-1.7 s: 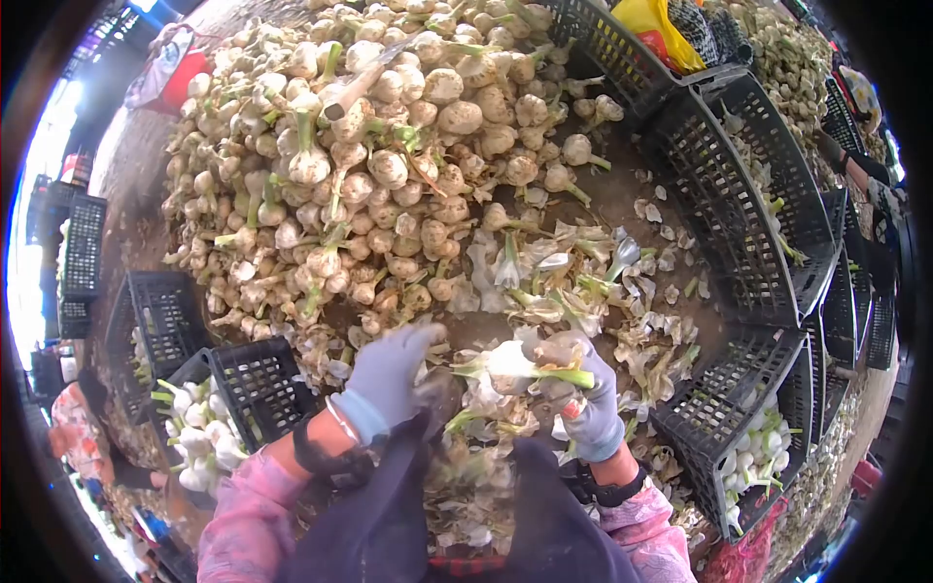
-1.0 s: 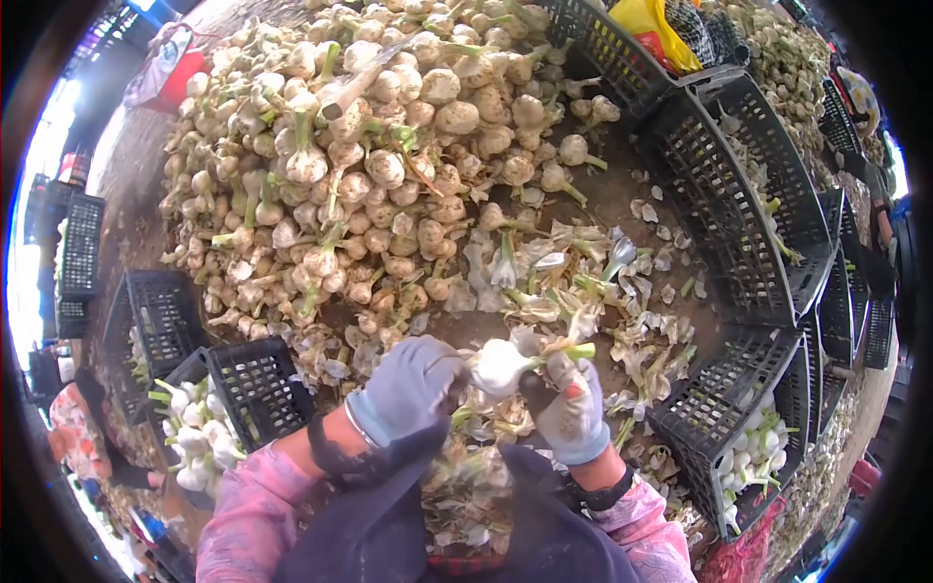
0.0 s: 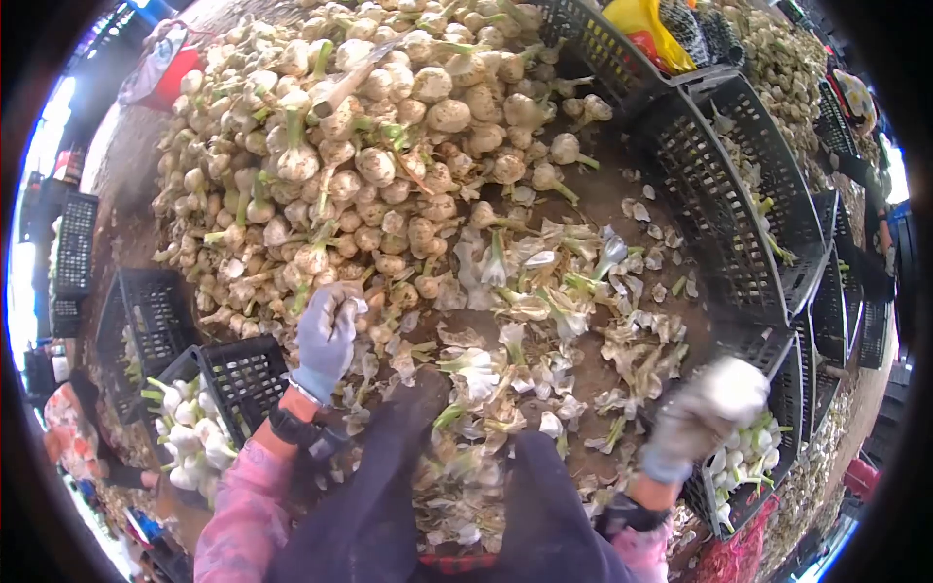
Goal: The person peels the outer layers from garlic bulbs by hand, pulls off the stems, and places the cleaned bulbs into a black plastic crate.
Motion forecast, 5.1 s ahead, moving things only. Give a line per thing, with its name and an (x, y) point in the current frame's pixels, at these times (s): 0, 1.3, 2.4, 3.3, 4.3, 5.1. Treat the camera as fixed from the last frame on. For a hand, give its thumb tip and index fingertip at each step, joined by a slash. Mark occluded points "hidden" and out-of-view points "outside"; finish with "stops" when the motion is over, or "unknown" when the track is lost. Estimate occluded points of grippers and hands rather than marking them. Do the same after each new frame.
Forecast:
garlic bulb with green stem: hidden (431, 366) (432, 373) (486, 360) (517, 340) hidden
left hand: (350, 303)/(358, 294) (449, 395)/(439, 322) (448, 397)/(450, 322) (433, 392)/(438, 363) (426, 394)/(418, 383) (429, 314)/(426, 299)
right hand: (740, 398)/(737, 380) (449, 361)/(444, 348) (462, 386)/(457, 349) (512, 374)/(508, 354) (560, 332)/(534, 320) (482, 382)/(490, 330)

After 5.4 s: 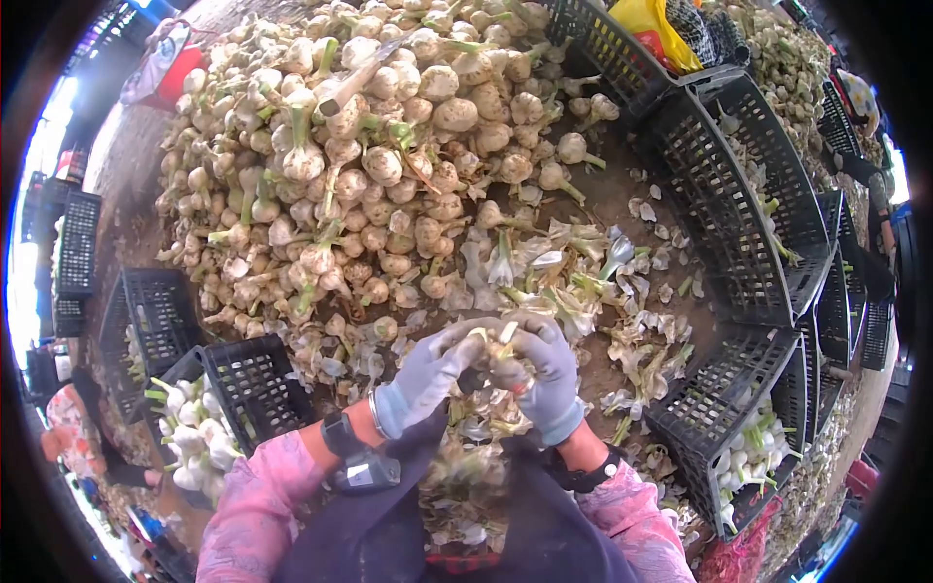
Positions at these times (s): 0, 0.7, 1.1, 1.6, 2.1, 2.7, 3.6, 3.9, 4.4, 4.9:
small garlic bulb with thin stem: (483, 344) (481, 353) (478, 366) (483, 347) (464, 340) (467, 361) (473, 340) (490, 350) (485, 363) (483, 384)
left hand: (481, 343)/(491, 319) (487, 373)/(491, 329) (469, 375)/(491, 345) (495, 377)/(492, 319) (464, 364)/(472, 321) (486, 400)/(478, 331) (479, 368)/(473, 303) (446, 362)/(466, 328) (452, 345)/(452, 334) (429, 317)/(438, 318)
right hand: (485, 372)/(496, 329) (506, 363)/(494, 343) (504, 372)/(496, 349) (509, 354)/(516, 331) (523, 346)/(523, 330) (486, 384)/(486, 343) (492, 382)/(478, 325) (484, 380)/(490, 321) (488, 394)/(478, 335) (513, 379)/(480, 327)

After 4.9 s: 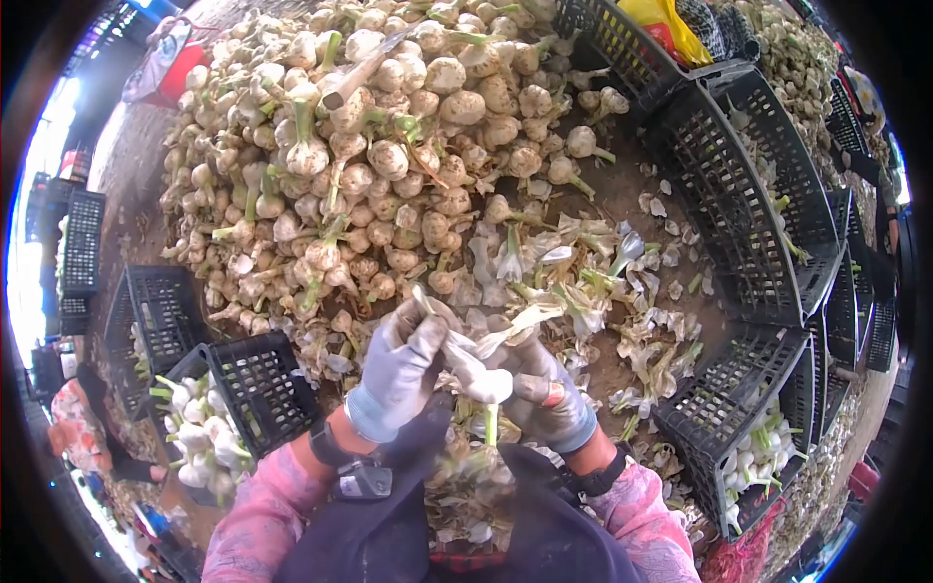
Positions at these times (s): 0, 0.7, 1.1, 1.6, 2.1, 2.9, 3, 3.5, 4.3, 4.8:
small garlic bulb with green stem: hidden hidden hidden hidden (362, 316) (455, 351) (454, 353) (463, 363) (488, 383) (548, 341)
left hand: (436, 317)/(445, 317) (451, 369)/(453, 347) (434, 292)/(443, 299) (402, 323)/(403, 308) (386, 325)/(363, 301) (471, 370)/(461, 316) (468, 367)/(468, 320) (462, 377)/(462, 333) (472, 385)/(483, 366) (439, 388)/(425, 378)
right hand: (522, 381)/(488, 326) (703, 381)/(654, 343) (603, 377)/(501, 360) (546, 357)/(477, 326) (448, 368)/(440, 352) (480, 354)/(471, 331) (479, 361)/(472, 339) (486, 356)/(483, 335) (507, 390)/(496, 365) (595, 331)/(583, 320)

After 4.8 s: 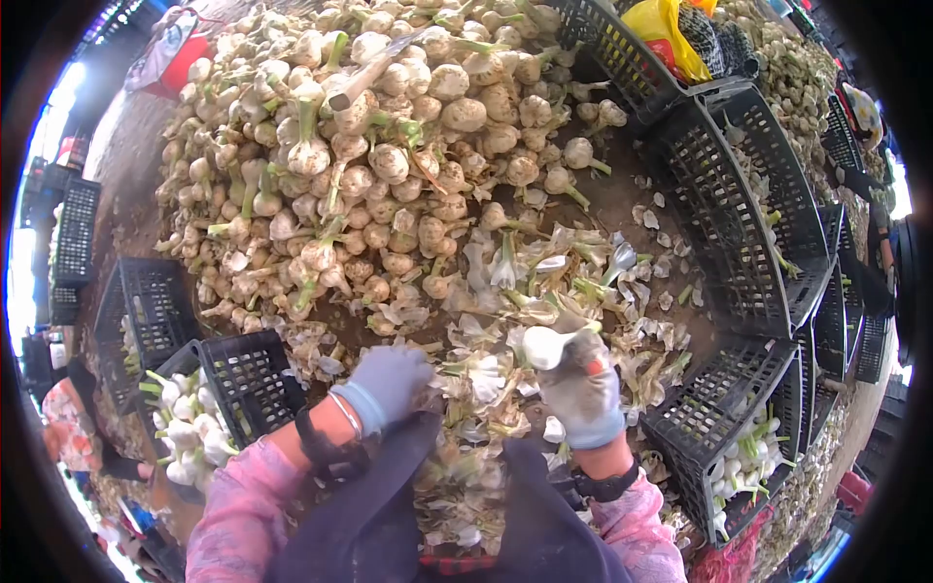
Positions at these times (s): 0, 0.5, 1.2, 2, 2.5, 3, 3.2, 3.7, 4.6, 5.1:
garlic bulb with thick green stem: hidden hidden (467, 353) (466, 356) (467, 348) (469, 384) (463, 360) (486, 371) (795, 457) hidden
left hand: (433, 391)/(419, 381) (376, 306)/(367, 287) (483, 389)/(470, 315) (489, 384)/(472, 313) (461, 365)/(471, 339) (462, 415)/(478, 364) (470, 388)/(465, 337) (443, 357)/(456, 337) (381, 334)/(372, 300) (459, 367)/(443, 357)
right hand: (589, 338)/(577, 327) (607, 348)/(586, 344) (497, 351)/(481, 337) (492, 358)/(479, 341) (493, 355)/(493, 334) (500, 350)/(500, 321) (508, 364)/(516, 316) (518, 372)/(506, 355) (751, 393)/(746, 391) (458, 382)/(458, 343)

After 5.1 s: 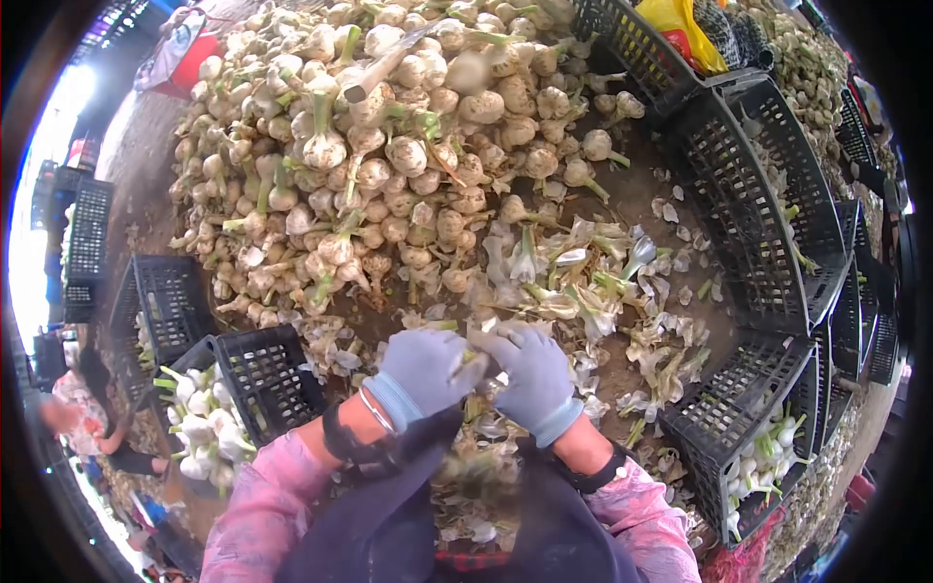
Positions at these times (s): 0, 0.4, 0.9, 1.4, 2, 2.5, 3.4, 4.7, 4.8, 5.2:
garlic bulb with green stem: (469, 360) (486, 355) (479, 360) (480, 370) (467, 357) (455, 357) (432, 340) (790, 440) (810, 449) hidden
left hand: (480, 362)/(462, 352) (492, 390)/(478, 310) (503, 390)/(489, 320) (494, 387)/(494, 322) (486, 370)/(474, 326) (444, 363)/(459, 326) (397, 310)/(425, 310) (461, 299)/(452, 269) (459, 298)/(445, 265) (526, 364)/(534, 317)
right hand: (478, 377)/(479, 338) (516, 349)/(502, 337) (506, 358)/(494, 336) (508, 371)/(506, 339) (503, 365)/(496, 356) (534, 351)/(541, 320) (502, 373)/(506, 359) (777, 422)/(782, 405) (761, 394)/(761, 385) (545, 333)/(538, 324)

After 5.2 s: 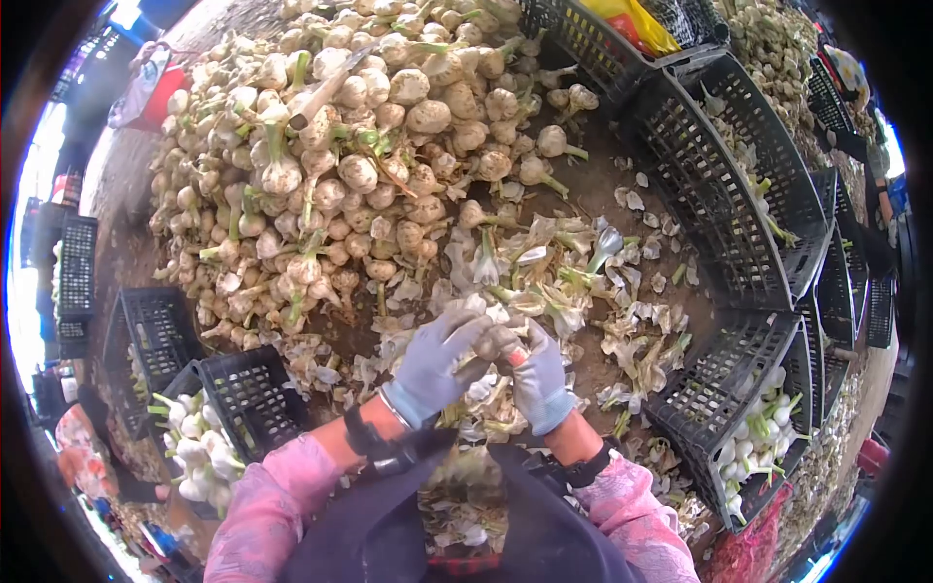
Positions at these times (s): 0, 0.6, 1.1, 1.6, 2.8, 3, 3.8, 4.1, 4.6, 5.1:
small garlic bulb with pale stem: (485, 344) (484, 350) (476, 355) (465, 341) (473, 353) (472, 358) (502, 351) (484, 353) (493, 355) hidden
left hand: (484, 365)/(485, 318) (491, 371)/(478, 326) (486, 375)/(469, 335) (472, 360)/(465, 306) (447, 367)/(451, 359) (439, 354)/(439, 354) (373, 304)/(388, 325) (464, 373)/(453, 346) (424, 336)/(423, 331) (390, 285)/(369, 258)
right hand: (500, 333)/(493, 325) (503, 344)/(490, 331) (493, 356)/(491, 335) (498, 359)/(499, 339) (480, 377)/(491, 338) (472, 378)/(480, 339) (545, 364)/(489, 322) (501, 372)/(487, 331) (531, 362)/(494, 326) (657, 401)/(620, 408)

